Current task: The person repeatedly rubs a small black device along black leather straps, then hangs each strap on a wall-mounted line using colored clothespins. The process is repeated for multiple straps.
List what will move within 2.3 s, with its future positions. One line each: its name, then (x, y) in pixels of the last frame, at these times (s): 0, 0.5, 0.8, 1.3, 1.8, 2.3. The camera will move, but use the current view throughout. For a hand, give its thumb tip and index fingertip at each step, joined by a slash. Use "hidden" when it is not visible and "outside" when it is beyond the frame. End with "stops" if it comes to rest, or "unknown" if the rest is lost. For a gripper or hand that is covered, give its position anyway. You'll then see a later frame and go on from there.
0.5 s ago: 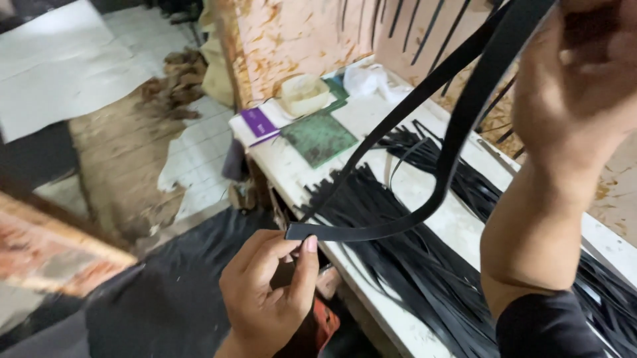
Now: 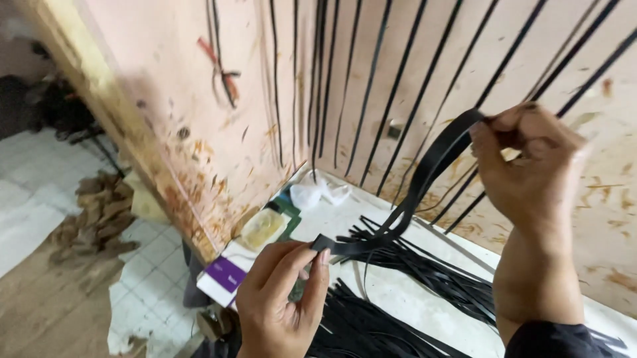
black leather strap: (458, 134) outside (583, 21) outside outside (546, 1)
left hand: (324, 259)/(321, 254) outside outside outside outside outside
right hand: (479, 124)/(490, 135) (567, 31)/(575, 49) (534, 77)/(547, 84) (544, 106)/(555, 109) outside outside

